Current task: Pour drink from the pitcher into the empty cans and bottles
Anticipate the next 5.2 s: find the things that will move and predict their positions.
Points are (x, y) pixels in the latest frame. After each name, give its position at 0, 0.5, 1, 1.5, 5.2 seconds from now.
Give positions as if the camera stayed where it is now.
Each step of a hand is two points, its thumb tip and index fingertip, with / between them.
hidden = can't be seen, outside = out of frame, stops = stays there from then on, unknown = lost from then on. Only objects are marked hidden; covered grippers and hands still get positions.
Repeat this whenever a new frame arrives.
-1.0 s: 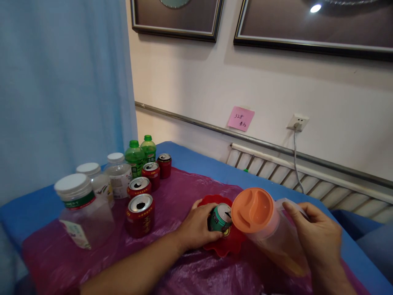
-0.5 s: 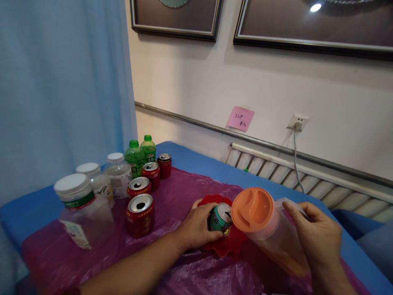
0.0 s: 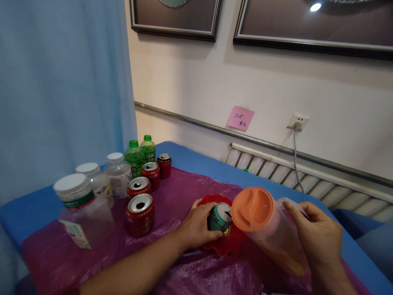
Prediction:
clear pitcher with orange lid: (270, 231) (269, 231) (266, 220) (276, 212) (291, 215)
green drink can: (220, 218) (219, 218) (218, 213) (214, 207) (327, 211)
left hand: (223, 238)/(224, 211) (223, 237)/(224, 210) (220, 231)/(219, 202) (218, 218)/(216, 195) (237, 242)/(238, 226)
right hand: (285, 201)/(290, 214) (285, 201)/(290, 214) (295, 196)/(295, 211) (313, 197)/(306, 209) outside

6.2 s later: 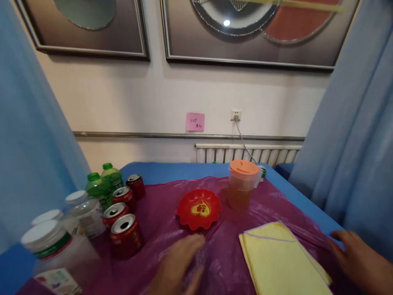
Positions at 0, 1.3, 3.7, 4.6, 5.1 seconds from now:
red drink can: (127, 236) (197, 199) (197, 193) (198, 196) (200, 198)
left hand: (185, 257)/(188, 232) (197, 204)/(185, 182) (198, 200)/(192, 189) (199, 205)/(194, 191) (201, 210)/(195, 194)
right hand: (319, 241)/(319, 239) (194, 216)/(196, 190) (257, 166)/(252, 174) unknown

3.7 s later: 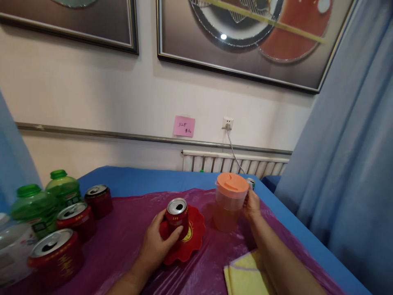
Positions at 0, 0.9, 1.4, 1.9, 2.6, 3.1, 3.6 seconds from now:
clear pitcher with orange lid: (230, 202) (228, 204) (226, 206) (225, 210) (223, 213) stops
red drink can: (177, 217) (179, 221) (181, 224) (181, 225) (180, 228) stops
left hand: (179, 225)/(172, 210) (179, 232)/(175, 212) (182, 238)/(177, 215) (184, 240)/(180, 216) (184, 243)/(181, 219) (184, 245)/(182, 220) (186, 247)/(186, 221)

